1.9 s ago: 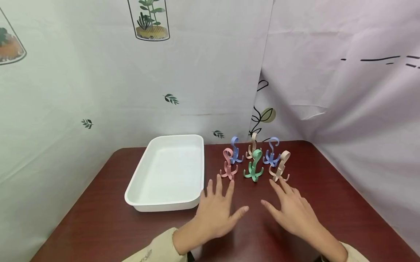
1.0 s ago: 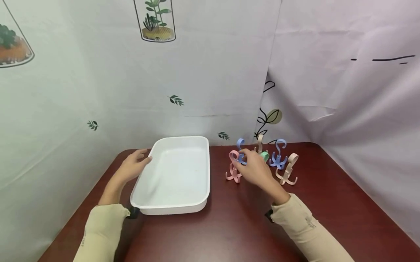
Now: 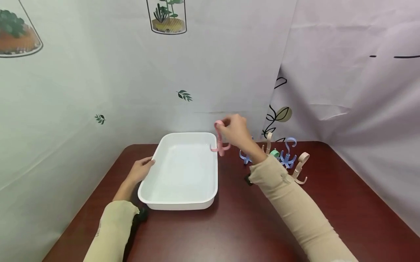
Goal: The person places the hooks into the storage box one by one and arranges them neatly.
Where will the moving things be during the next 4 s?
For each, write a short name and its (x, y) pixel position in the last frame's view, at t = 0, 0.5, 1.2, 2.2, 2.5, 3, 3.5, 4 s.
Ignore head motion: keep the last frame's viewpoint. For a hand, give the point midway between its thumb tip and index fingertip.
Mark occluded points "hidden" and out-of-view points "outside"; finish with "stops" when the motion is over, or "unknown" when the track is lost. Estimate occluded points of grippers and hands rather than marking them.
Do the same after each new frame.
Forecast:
pink plastic hook: (220, 140) (180, 143) (172, 147) stops
blue plastic hook: (245, 156) (245, 156) (245, 156) (245, 156) (247, 152) (246, 151) (210, 137) (194, 148)
right hand: (213, 126) (173, 130) (165, 135) (245, 136) (247, 136) (244, 133) (213, 122) (192, 133)

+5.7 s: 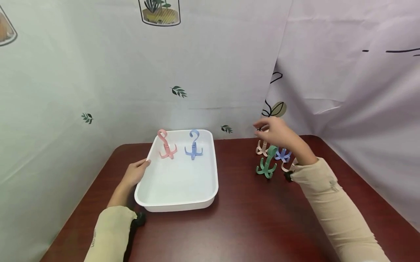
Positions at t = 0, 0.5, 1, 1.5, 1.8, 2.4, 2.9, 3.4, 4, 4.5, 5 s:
green plastic hook: (268, 163) (268, 163) (262, 165) (231, 150) (198, 153) (170, 161) (168, 164) stops
right hand: (252, 129) (270, 150) (261, 148) (225, 130) (192, 130) (164, 146) (159, 150) (158, 151) (188, 134) (248, 120) (264, 130)

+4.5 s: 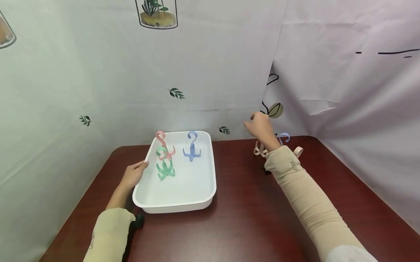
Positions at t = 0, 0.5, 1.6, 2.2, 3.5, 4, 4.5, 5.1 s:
beige plastic hook: (261, 149) (263, 145) (227, 135) (196, 158) (200, 160) (202, 155) stops
right hand: (245, 120) (262, 130) (219, 115) (188, 141) (188, 148) (196, 147) (258, 133) (298, 150)

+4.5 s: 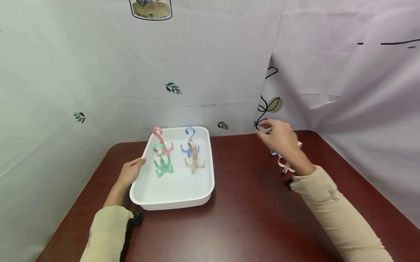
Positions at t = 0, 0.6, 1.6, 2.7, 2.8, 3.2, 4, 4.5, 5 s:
beige plastic hook: (287, 164) (287, 164) (268, 154) (166, 178) (165, 179) (161, 184) stops
blue plastic hook: (274, 153) (274, 153) (274, 153) (274, 153) (274, 153) (274, 153) (274, 153) (274, 153) (280, 146)
right hand: (257, 129) (298, 146) (269, 135) (158, 163) (156, 164) (151, 170) (153, 173) (229, 130) (282, 128)

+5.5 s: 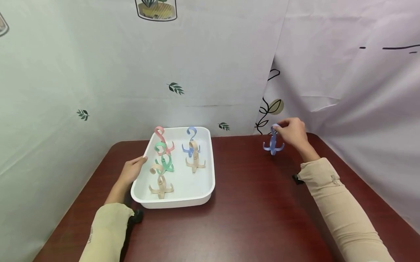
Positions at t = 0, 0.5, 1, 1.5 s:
blue plastic hook: (273, 141) (235, 139) (203, 155) (200, 167)
right hand: (274, 125) (236, 120) (199, 139) (194, 153)

